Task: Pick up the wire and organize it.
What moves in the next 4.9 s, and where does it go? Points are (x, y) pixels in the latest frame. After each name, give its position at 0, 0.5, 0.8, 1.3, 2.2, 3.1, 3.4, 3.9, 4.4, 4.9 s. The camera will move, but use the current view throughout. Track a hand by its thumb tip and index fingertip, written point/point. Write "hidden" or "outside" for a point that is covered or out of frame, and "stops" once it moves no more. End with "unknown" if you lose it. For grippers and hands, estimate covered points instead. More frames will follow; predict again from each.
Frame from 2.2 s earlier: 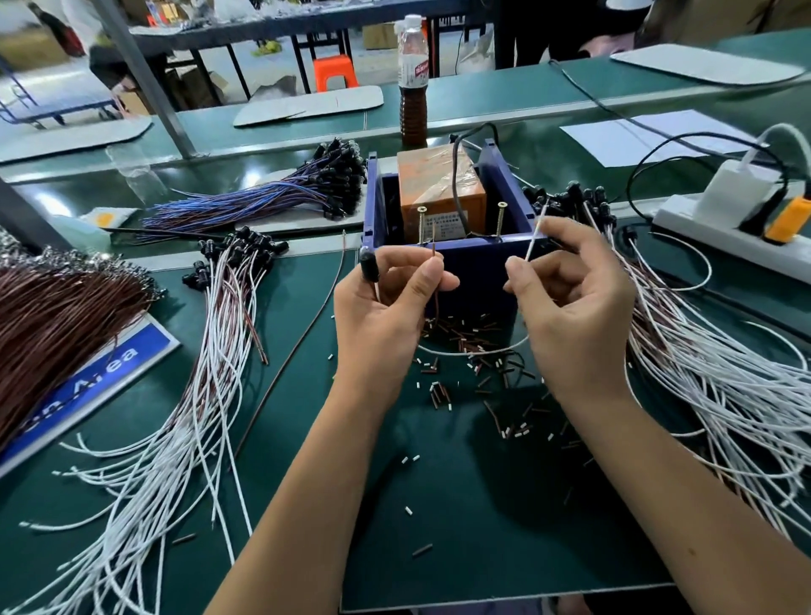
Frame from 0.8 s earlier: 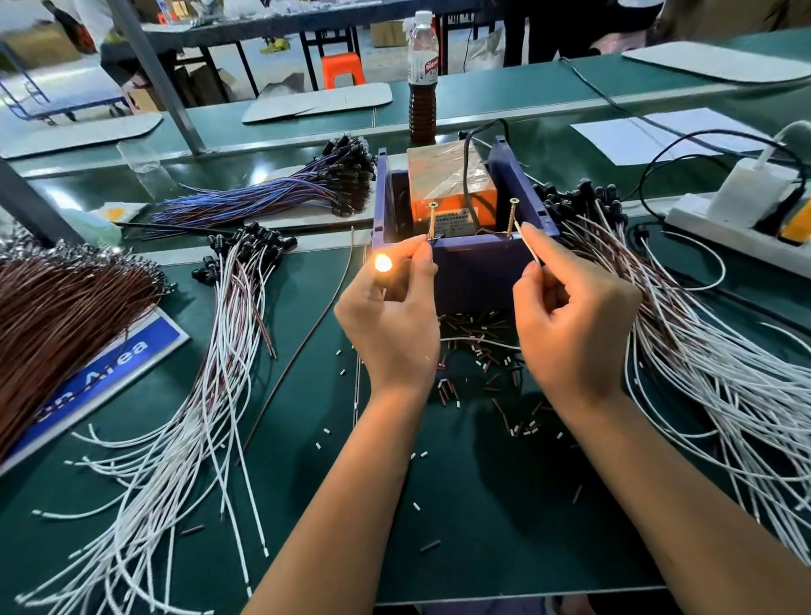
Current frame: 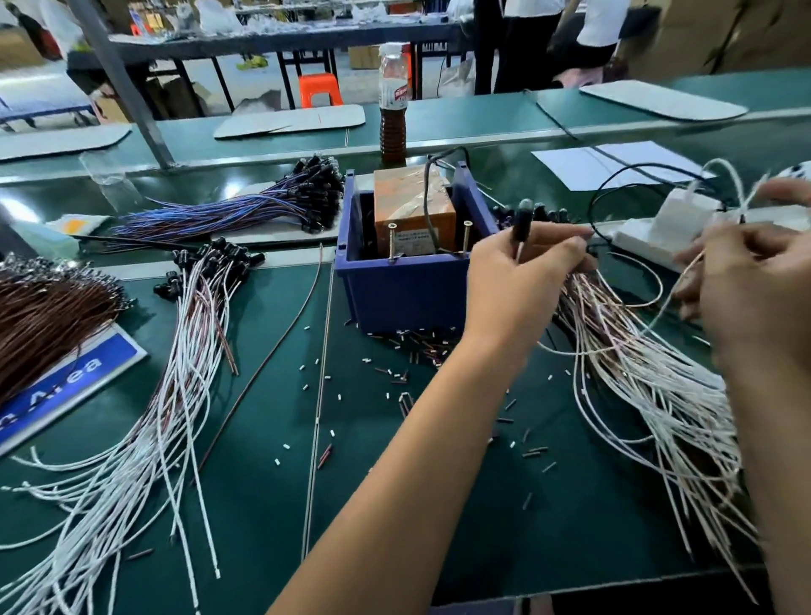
white and brown wire with black bulb socket: (558, 350) (607, 253) (616, 238) (599, 305) hidden hidden hidden hidden hidden hidden
white and brown wire with black bulb socket: hidden hidden hidden hidden hidden hidden hidden (268, 282) (277, 350) (285, 353)
left hand: (564, 250)/(575, 246) (573, 205)/(617, 221) (546, 170)/(595, 197) (566, 262)/(552, 267) (499, 333)/(506, 345) (199, 313)/(174, 312) (170, 287)/(174, 289) (261, 233)/(221, 231) (274, 369)/(270, 353) (281, 298)/(281, 321)
right hand: (729, 220)/(745, 192) (619, 254)/(610, 255) (665, 249)/(664, 272) (616, 324)/(630, 347) (507, 320)/(538, 333) (260, 356)/(267, 359) (247, 340)/(252, 349) (263, 288)/(260, 316) (293, 300)/(298, 334) (277, 310)/(270, 336)

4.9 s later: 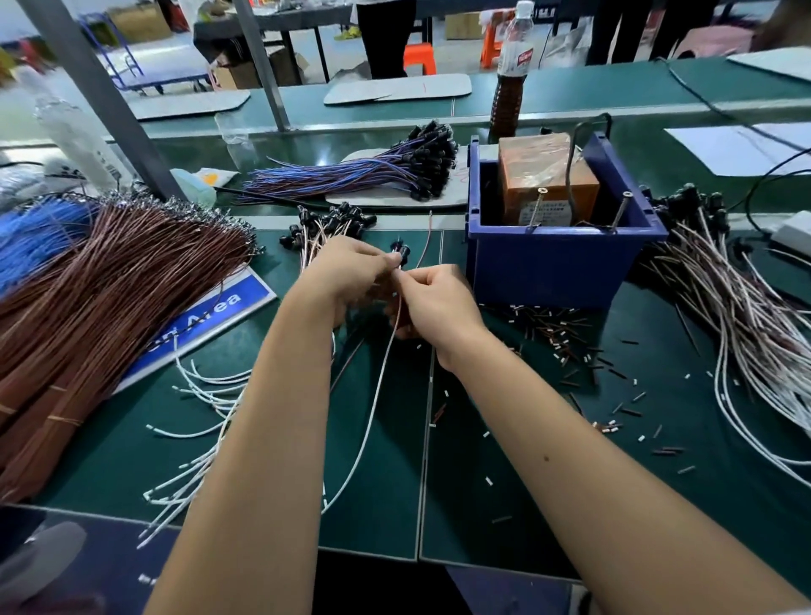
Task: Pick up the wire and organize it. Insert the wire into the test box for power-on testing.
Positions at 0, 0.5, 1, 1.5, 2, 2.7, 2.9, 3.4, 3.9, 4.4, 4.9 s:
white and brown wire with black bulb socket: (398, 311) (444, 254) (465, 93) (499, 272) (537, 303) (526, 327) (526, 329) (514, 336) (509, 366) (515, 347) (534, 298)
left hand: (400, 258)/(399, 279) (321, 248)/(299, 249) (412, 59)/(473, 70) (476, 181)/(435, 218) (518, 309)/(535, 287) (528, 304)/(528, 306) (525, 307)/(524, 311) (512, 282)/(510, 286) (499, 257)/(499, 261) (506, 274)/(504, 280) (522, 270)/(521, 276)
right hand: (396, 268)/(385, 293) (485, 149)/(456, 167) (492, 94)/(487, 137) (529, 279)/(528, 271) (546, 297)/(545, 286) (560, 294)/(559, 296) (570, 291)/(569, 300) (635, 314)/(615, 314) (550, 382)/(555, 371) (536, 356)/(545, 356) (582, 313)/(537, 291)

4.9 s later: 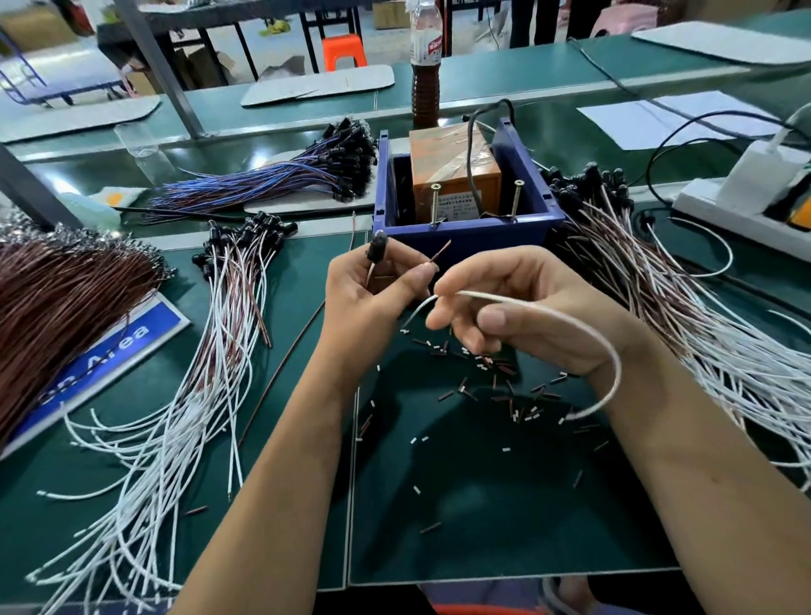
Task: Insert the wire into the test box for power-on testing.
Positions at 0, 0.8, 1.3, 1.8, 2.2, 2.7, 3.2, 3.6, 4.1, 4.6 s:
white and brown wire with black bulb socket: (437, 298) (422, 435) (418, 444) (426, 447) (423, 451) (438, 412) (451, 356) stops
left hand: (429, 269)/(428, 276) (453, 280)/(460, 283) (459, 284)/(469, 287) (455, 284)/(471, 290) (454, 286)/(471, 294) (446, 268)/(459, 272) (436, 241)/(430, 238) (412, 225)/(417, 233) (416, 228)/(421, 236) (422, 230)/(427, 233)
right hand: (475, 311)/(434, 293) (437, 315)/(463, 379) (432, 311)/(449, 371) (484, 260)/(473, 266) (477, 267)/(476, 275) (455, 288)/(455, 308) (522, 236)/(522, 218) (544, 231)/(540, 205) (543, 235)/(527, 211) (546, 240)/(526, 216)

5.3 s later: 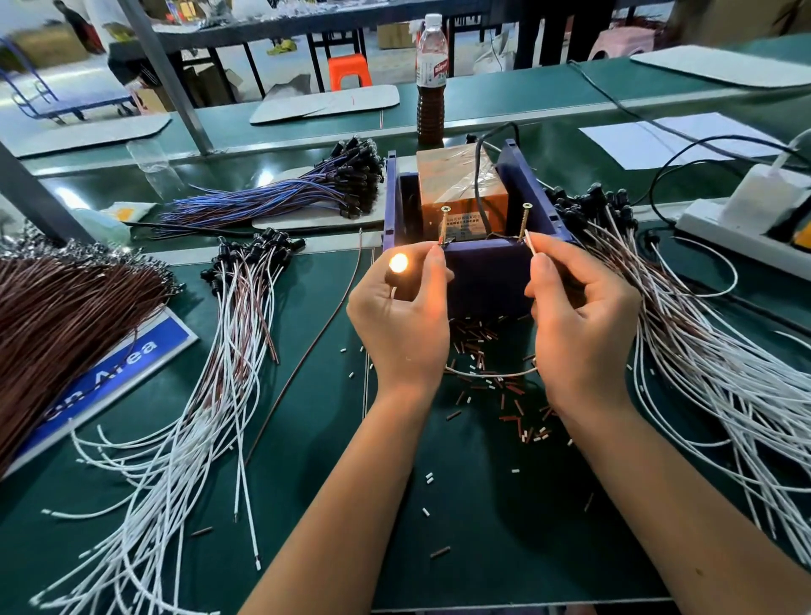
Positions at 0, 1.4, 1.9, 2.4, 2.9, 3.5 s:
white and brown wire with black bulb socket: (464, 374) (466, 373) (541, 360) (729, 215) (699, 275) (674, 285)
left hand: (429, 252)/(439, 253) (431, 251)/(439, 251) (481, 213)/(516, 223) (715, 112)/(752, 120) (593, 181)/(615, 190) (615, 216)/(600, 222)
right hand: (545, 256)/(533, 232) (550, 254)/(540, 231) (670, 224)/(650, 215) (725, 228)/(718, 277) (755, 286)/(786, 343) (702, 287)/(713, 311)

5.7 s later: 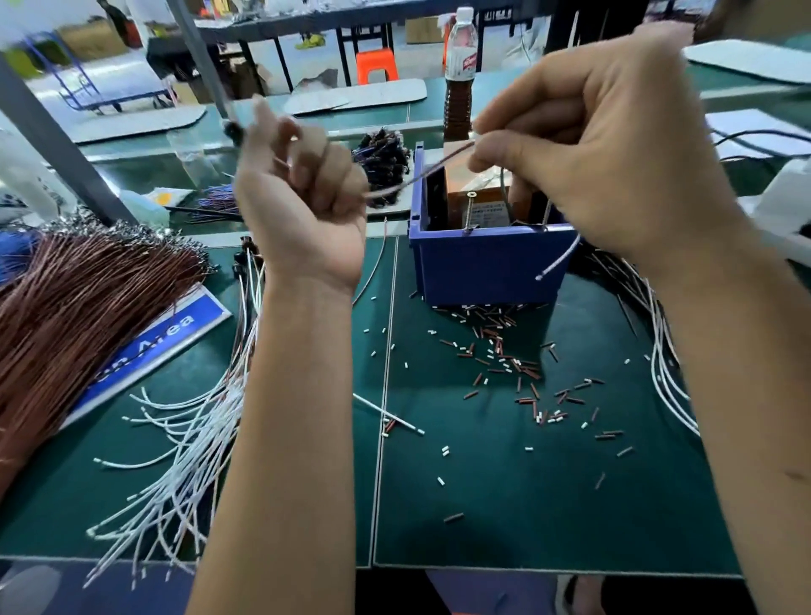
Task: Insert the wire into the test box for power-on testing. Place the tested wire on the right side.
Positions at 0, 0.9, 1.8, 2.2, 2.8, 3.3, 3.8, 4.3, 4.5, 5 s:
white and brown wire with black bulb socket: (408, 181) (493, 293) (488, 282) (472, 270) (471, 395) (473, 383) (477, 395) (484, 366) (482, 353) (489, 360)
left hand: (286, 120)/(307, 159) (490, 300)/(486, 295) (481, 299)/(480, 293) (463, 266)/(467, 268) (496, 293)/(493, 299) (480, 280)/(490, 287) (489, 285)/(494, 294) (482, 269)/(494, 275) (482, 263)/(484, 266) (497, 263)/(499, 264)
right hand: (481, 152)/(487, 138) (502, 289)/(499, 282) (542, 249)/(540, 240) (607, 256)/(560, 241) (477, 328)/(513, 376) (512, 272)/(499, 276) (540, 243)/(534, 270) (483, 296)/(469, 299) (503, 270)/(505, 286) (492, 279)/(491, 281)

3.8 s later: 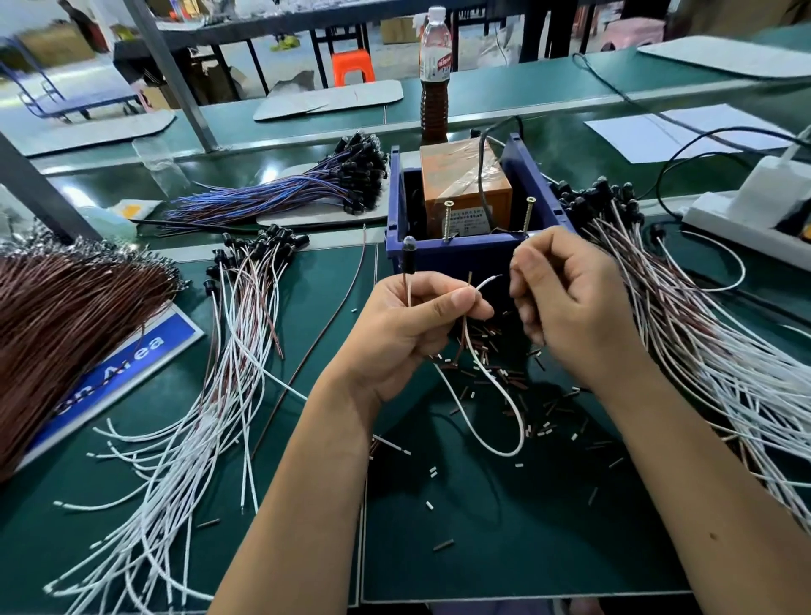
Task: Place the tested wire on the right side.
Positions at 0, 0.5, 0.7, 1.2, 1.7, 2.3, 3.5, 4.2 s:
white and brown wire with black bulb socket: (463, 412) (469, 382) (466, 369) (473, 376) (469, 359) (480, 342) (478, 357) (630, 362)
left hand: (470, 296)/(476, 306) (462, 281)/(475, 286) (461, 274)/(463, 279) (478, 274)/(479, 275) (439, 249)/(442, 251) (432, 248)/(442, 248) (435, 245)/(439, 243) (639, 161)/(672, 204)
right hand: (520, 251)/(516, 279) (464, 309)/(451, 311) (484, 282)/(486, 297) (473, 291)/(472, 293) (560, 240)/(544, 212) (591, 221)/(580, 222) (566, 235)/(544, 229) outside

